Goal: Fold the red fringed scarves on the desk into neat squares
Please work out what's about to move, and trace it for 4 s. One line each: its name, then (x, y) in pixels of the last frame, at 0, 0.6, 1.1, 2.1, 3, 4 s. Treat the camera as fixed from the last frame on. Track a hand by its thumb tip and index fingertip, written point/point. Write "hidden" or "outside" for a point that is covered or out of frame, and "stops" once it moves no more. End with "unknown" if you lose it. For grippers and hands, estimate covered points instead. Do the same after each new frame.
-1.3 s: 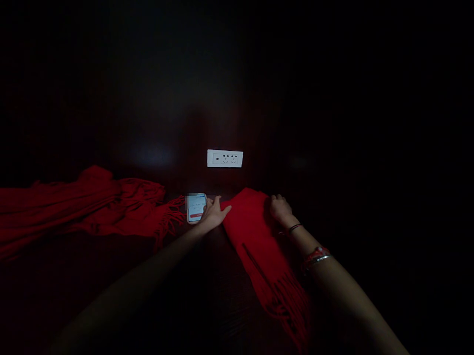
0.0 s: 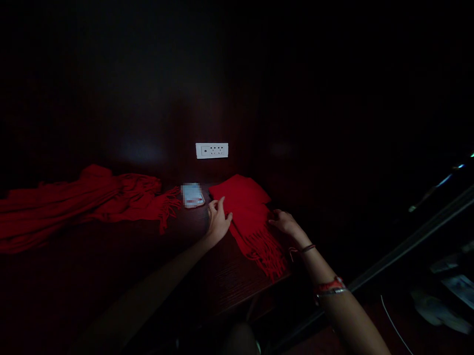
left hand: (231, 213)/(227, 199) (250, 230)/(254, 219) (244, 217)/(246, 208) (228, 195)/(224, 189) (197, 192)/(196, 184) (139, 228)/(133, 222)
right hand: (270, 221)/(272, 213) (264, 221)/(261, 215) (255, 211)/(256, 201) (243, 194)/(246, 186) (231, 186)/(234, 178) (171, 232)/(169, 226)

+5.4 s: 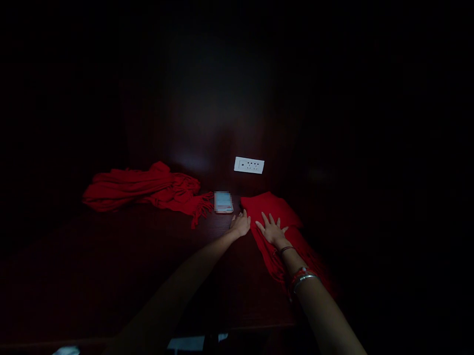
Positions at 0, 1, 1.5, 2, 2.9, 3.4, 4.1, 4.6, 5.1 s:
loose red fringed scarf: (144, 183) (144, 183) (155, 185) (170, 202) (201, 239) (203, 244) (202, 244) (204, 236) (207, 258)
left hand: (250, 217)/(246, 211) (119, 197)/(109, 183) (125, 196)/(117, 182) (149, 207)/(145, 188) (158, 216)/(161, 198) (156, 214)/(172, 200) (172, 211)/(176, 202) (152, 205)/(163, 198) (219, 227)/(217, 225)
right hand: (258, 222)/(264, 213) (163, 195)/(161, 180) (178, 171)/(178, 173) unknown

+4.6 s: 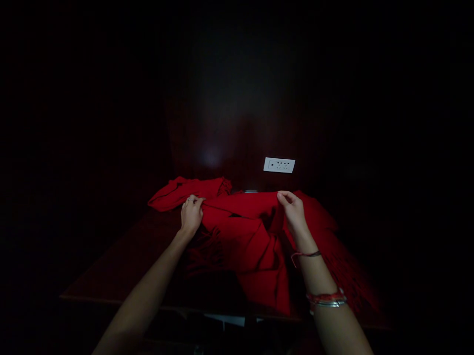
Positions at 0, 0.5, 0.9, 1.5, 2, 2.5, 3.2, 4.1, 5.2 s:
loose red fringed scarf: (244, 237) (253, 258) (254, 260) (260, 246) (253, 250) (267, 249) (267, 244) hidden (256, 228)
left hand: (198, 207)/(205, 200) (259, 230)/(257, 228) (264, 232)/(258, 227) (251, 227)/(249, 224) (234, 227)/(240, 224) (243, 219)/(245, 213) (246, 217)/(251, 215) (201, 179)/(203, 179) (212, 205)/(217, 201)
right hand: (278, 196)/(275, 196) (268, 228)/(266, 220) (264, 228)/(272, 225) (296, 205)/(294, 201) (263, 234)/(259, 235) (285, 213)/(283, 212) (290, 213)/(293, 208) unknown

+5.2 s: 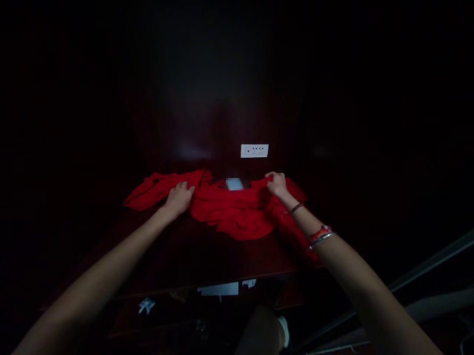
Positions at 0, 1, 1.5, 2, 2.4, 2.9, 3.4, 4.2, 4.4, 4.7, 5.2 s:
loose red fringed scarf: (237, 209) (233, 217) (228, 223) (232, 224) (232, 207) (227, 213) (230, 169) (223, 223) (226, 198) (237, 214) (242, 202)
left hand: (193, 195)/(198, 191) (204, 199)/(213, 193) (220, 214)/(220, 206) (225, 214)/(227, 212) (181, 201)/(186, 200) (219, 207)/(222, 201) (156, 134)/(165, 136) (212, 203)/(217, 203) (184, 174)/(188, 176) (222, 197)/(221, 195) (236, 204)/(242, 202)
right hand: (267, 182)/(263, 178) (250, 191)/(243, 185) (230, 212)/(221, 208) (233, 203)/(235, 204) (261, 185)/(259, 185) (234, 200)/(222, 187) (285, 124)/(277, 117) (240, 202)/(235, 204) (258, 165)/(254, 166) (255, 177)/(252, 180) (253, 161)/(253, 158)

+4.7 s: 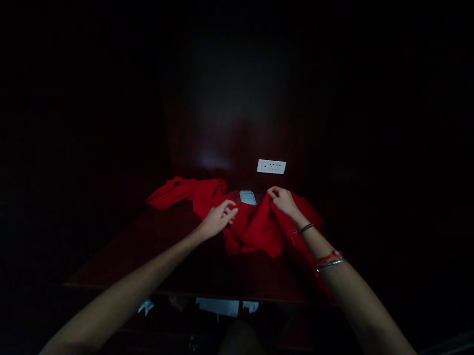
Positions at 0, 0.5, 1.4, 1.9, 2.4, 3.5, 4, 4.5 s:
loose red fringed scarf: (248, 227) (255, 215) (246, 223) (244, 194) (243, 200) (245, 212) (247, 233) (249, 240)
left hand: (236, 207)/(235, 205) (248, 217)/(255, 216) (240, 220)/(240, 210) (224, 168)/(223, 170) (215, 176)/(217, 175) (222, 187)/(219, 186) (219, 234)/(222, 233) (244, 250)/(237, 245)
right hand: (270, 192)/(267, 194) (271, 177)/(271, 174) (260, 220)/(253, 207) (260, 159)/(258, 164) (265, 165)/(265, 165) (272, 183)/(277, 182) (281, 216)/(282, 216) (253, 232)/(252, 220)

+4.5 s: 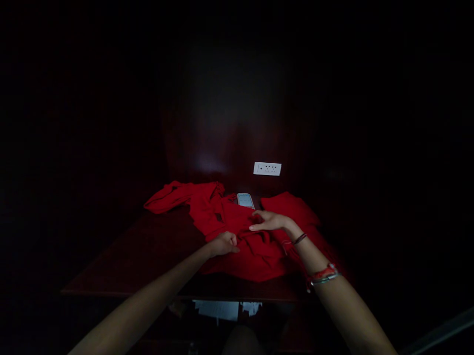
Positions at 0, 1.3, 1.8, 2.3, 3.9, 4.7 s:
loose red fringed scarf: (246, 242) (222, 239) (225, 233) (217, 245) (223, 247) (223, 245)
left hand: (241, 251)/(235, 247) (191, 221)/(184, 222) (183, 236)/(190, 232) (210, 215)/(211, 215) (197, 232)/(192, 228) (198, 216)/(194, 220)
right hand: (249, 233)/(249, 221) (255, 213)/(253, 216) (201, 251)/(197, 235) (225, 215)/(224, 207) (259, 230)/(262, 230) (270, 219)/(269, 218)

